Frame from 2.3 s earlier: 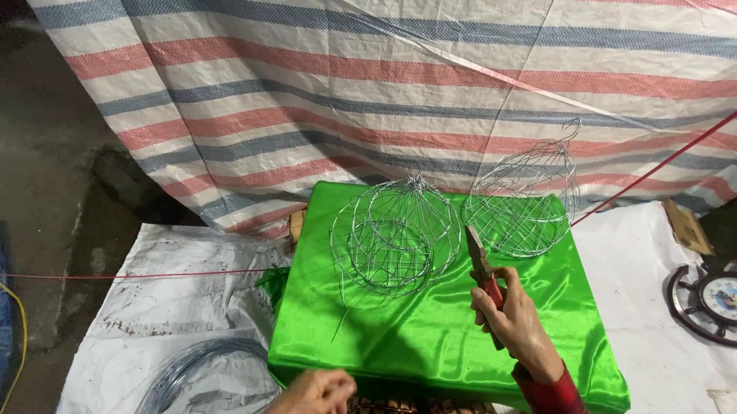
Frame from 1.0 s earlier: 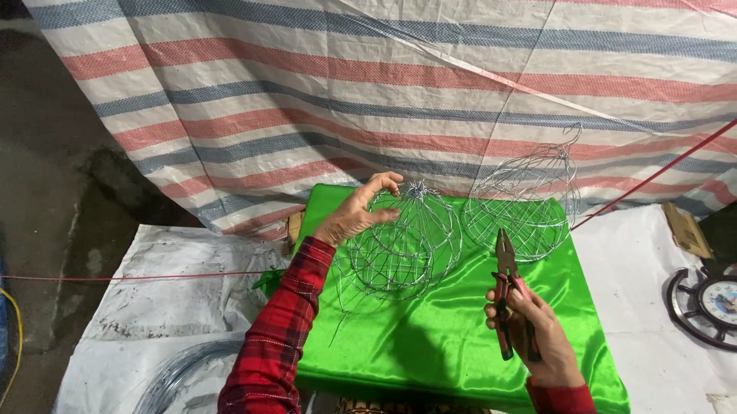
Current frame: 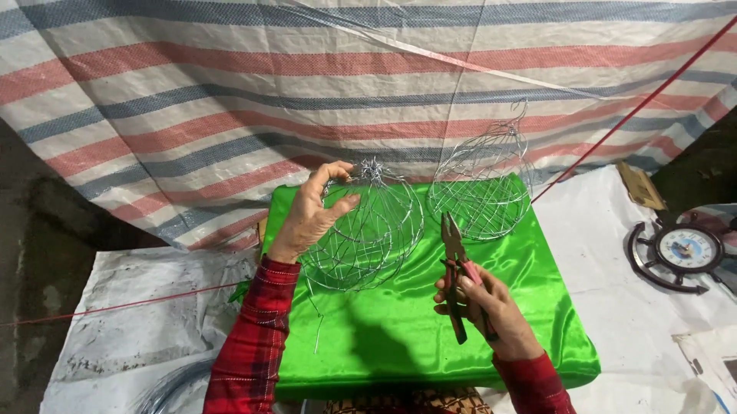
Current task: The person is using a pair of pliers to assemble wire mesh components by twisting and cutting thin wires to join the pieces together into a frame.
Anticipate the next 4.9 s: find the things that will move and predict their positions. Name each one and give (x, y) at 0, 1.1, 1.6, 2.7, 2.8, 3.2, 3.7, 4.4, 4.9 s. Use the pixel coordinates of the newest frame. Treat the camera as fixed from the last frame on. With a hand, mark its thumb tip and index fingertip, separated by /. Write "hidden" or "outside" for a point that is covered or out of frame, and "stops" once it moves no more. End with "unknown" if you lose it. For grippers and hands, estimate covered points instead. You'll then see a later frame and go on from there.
red-handled pliers: (457, 265) (409, 266) (404, 255) (413, 249) (413, 251) (416, 252) (412, 253) (421, 267) (444, 259)
left hand: (356, 200)/(350, 179) (373, 238)/(357, 227) (373, 239)/(360, 237) (373, 239)/(359, 236) (374, 239)/(359, 237) (375, 242)/(365, 242) (370, 238)/(367, 246) (372, 243)/(371, 244) (351, 233)/(354, 243)
right hand: (463, 282)/(448, 266) (425, 280)/(407, 279) (425, 268)/(398, 270) (430, 253)/(420, 263) (433, 256)/(421, 266) (435, 254)/(424, 267) (432, 256)/(420, 269) (444, 281)/(422, 286) (448, 272)/(443, 279)

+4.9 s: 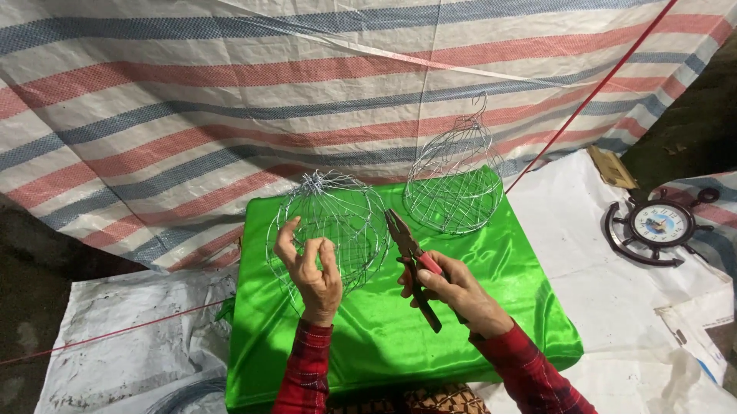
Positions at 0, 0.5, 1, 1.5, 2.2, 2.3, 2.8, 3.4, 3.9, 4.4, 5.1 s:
red-handled pliers: (412, 256) (415, 254) (405, 257) (372, 260) (366, 247) (367, 248) (363, 252) (361, 255) (361, 259) (409, 265) (380, 270)
wire mesh cage frame without hook: (330, 232) (335, 233) (345, 231) stops
left hand: (321, 239)/(326, 248) (310, 240)/(309, 255) (320, 226)/(324, 239) (338, 227)/(335, 236) (338, 228)/(336, 242) (337, 227)/(335, 242) (339, 233)/(338, 236) (340, 236)/(340, 236) (340, 236)/(337, 237) (334, 233)/(314, 227) (346, 210)/(321, 186)
right hand: (416, 270)/(413, 276) (419, 268)/(417, 274) (411, 270)/(408, 277) (389, 268)/(383, 279) (382, 253)/(370, 263) (382, 254)/(370, 263) (382, 263)/(360, 269) (378, 261)/(356, 270) (379, 270)/(360, 277) (419, 278)/(404, 282) (383, 295)/(375, 287)

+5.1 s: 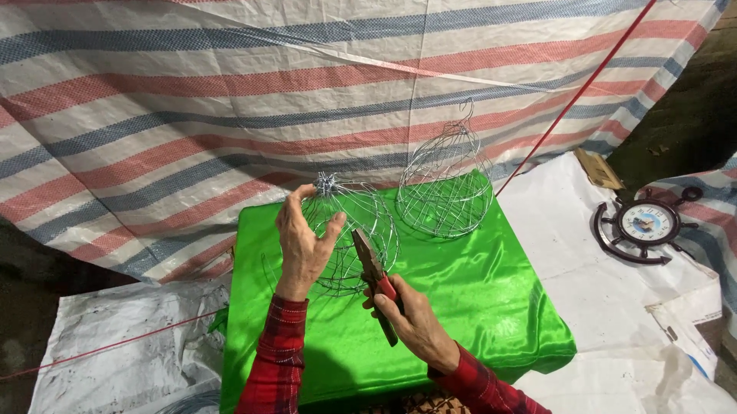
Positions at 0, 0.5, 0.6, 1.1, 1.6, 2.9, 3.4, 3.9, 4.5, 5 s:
red-handled pliers: (374, 274) (371, 277) (369, 273) (368, 269) (385, 279) (396, 251) (399, 248) (407, 255) (413, 187) (400, 184)
left hand: (340, 215)/(314, 192) (346, 207)/(318, 180) (344, 209)/(316, 181) (342, 209)/(316, 183) (342, 208)/(314, 185) (349, 204)/(316, 183) (348, 194)/(325, 184) (346, 195)/(325, 185) (357, 228)/(311, 196) (352, 209)/(321, 193)
right hand: (378, 298)/(370, 291) (373, 299)/(368, 292) (372, 295)/(367, 289) (370, 289)/(367, 290) (393, 298)/(381, 295) (400, 270)/(396, 273) (405, 260)/(405, 272) (416, 266)/(414, 276) (404, 208)/(409, 205) (387, 205)/(392, 201)

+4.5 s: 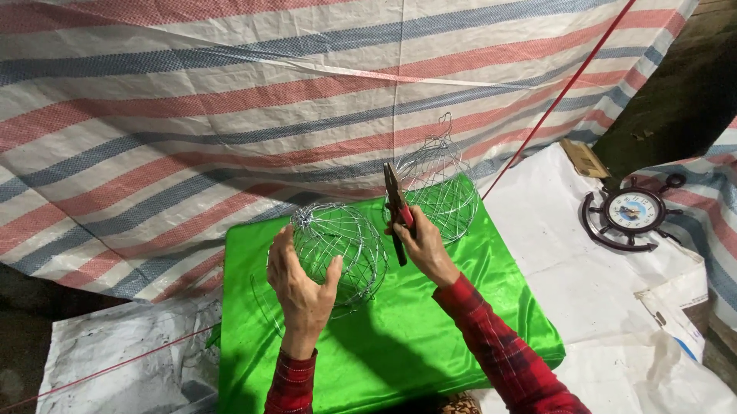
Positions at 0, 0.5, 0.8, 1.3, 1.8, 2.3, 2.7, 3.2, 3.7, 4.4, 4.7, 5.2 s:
red-handled pliers: (396, 206) (382, 206) (383, 212) (377, 214) (376, 230) (390, 262) (397, 312) (382, 309) (383, 305) (376, 303) (373, 301) (370, 295)
wire mesh cage frame without hook: (334, 255) (331, 260) (327, 263) (323, 262) (319, 258) (325, 255) (334, 255) stops
left hand: (340, 258)/(291, 228) (334, 238)/(302, 223) (308, 255)/(287, 233) (311, 247)/(289, 237) (288, 237)/(279, 223) (295, 236)/(287, 217) (339, 253)/(286, 222) (336, 258)/(286, 226) (325, 260)/(285, 229) stops
right hand: (389, 228)/(394, 223) (370, 229)/(375, 222) (370, 228)/(374, 228) (365, 232)/(371, 233) (361, 250)/(367, 251) (383, 284)/(385, 281) (404, 336)/(394, 322) (390, 332)/(383, 324) (387, 321)/(382, 320) (384, 321)/(375, 316) (385, 320)/(372, 313) (383, 311)/(372, 305)

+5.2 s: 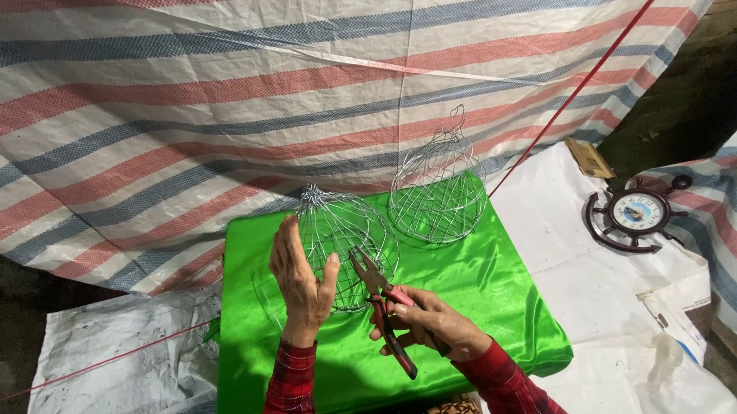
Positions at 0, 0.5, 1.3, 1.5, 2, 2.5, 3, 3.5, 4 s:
red-handled pliers: (379, 292) (382, 289) (387, 301) (393, 306) (423, 280) (403, 313) (415, 305) (438, 298) (437, 296)
wire mesh cage frame without hook: (340, 250) (340, 249) (340, 250) (341, 250) (340, 251) (340, 253) (338, 249) (333, 246) (353, 259)
left hand: (332, 256)/(293, 221) (332, 257)/(295, 221) (331, 256)/(292, 222) (332, 256)/(292, 222) (327, 255)/(284, 243) (341, 255)/(303, 238) (325, 236)/(292, 226) (287, 231)/(264, 221) (315, 228)/(310, 202)
right hand: (393, 309)/(380, 303) (396, 298)/(380, 306) (401, 320)/(387, 314) (405, 327)/(391, 323) (426, 299)/(418, 293) (406, 336)/(396, 325) (418, 326)/(408, 315) (439, 307)/(432, 303) (435, 309)/(430, 306)

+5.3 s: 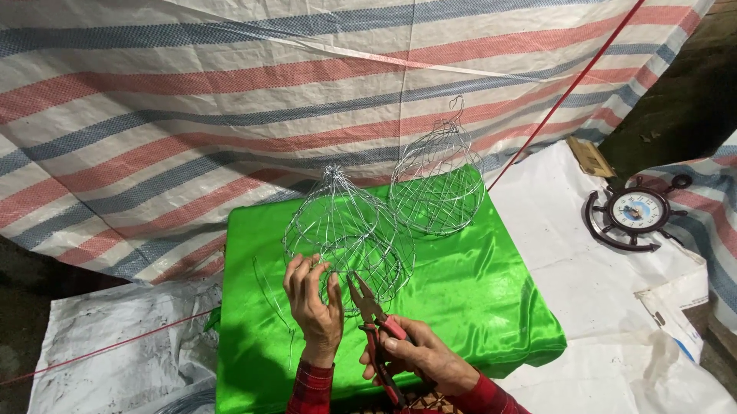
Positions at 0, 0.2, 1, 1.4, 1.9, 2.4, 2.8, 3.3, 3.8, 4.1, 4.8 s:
red-handled pliers: (375, 322) (383, 317) (400, 283) (395, 281) (394, 272) (396, 269) (396, 263) (399, 263) (396, 259) (397, 258) (400, 264)
left hand: (332, 274)/(326, 268) (334, 280)/(320, 270) (363, 270)/(354, 267) stops
right hand: (382, 339)/(372, 339) (389, 335)/(380, 336) (408, 307)/(417, 304) (401, 304)/(409, 300) (402, 294)/(411, 289) (404, 282)/(411, 278) (407, 274)/(416, 276) (413, 276)/(418, 277) (409, 265)/(418, 267) (417, 260)/(421, 265) (413, 273)/(417, 271)

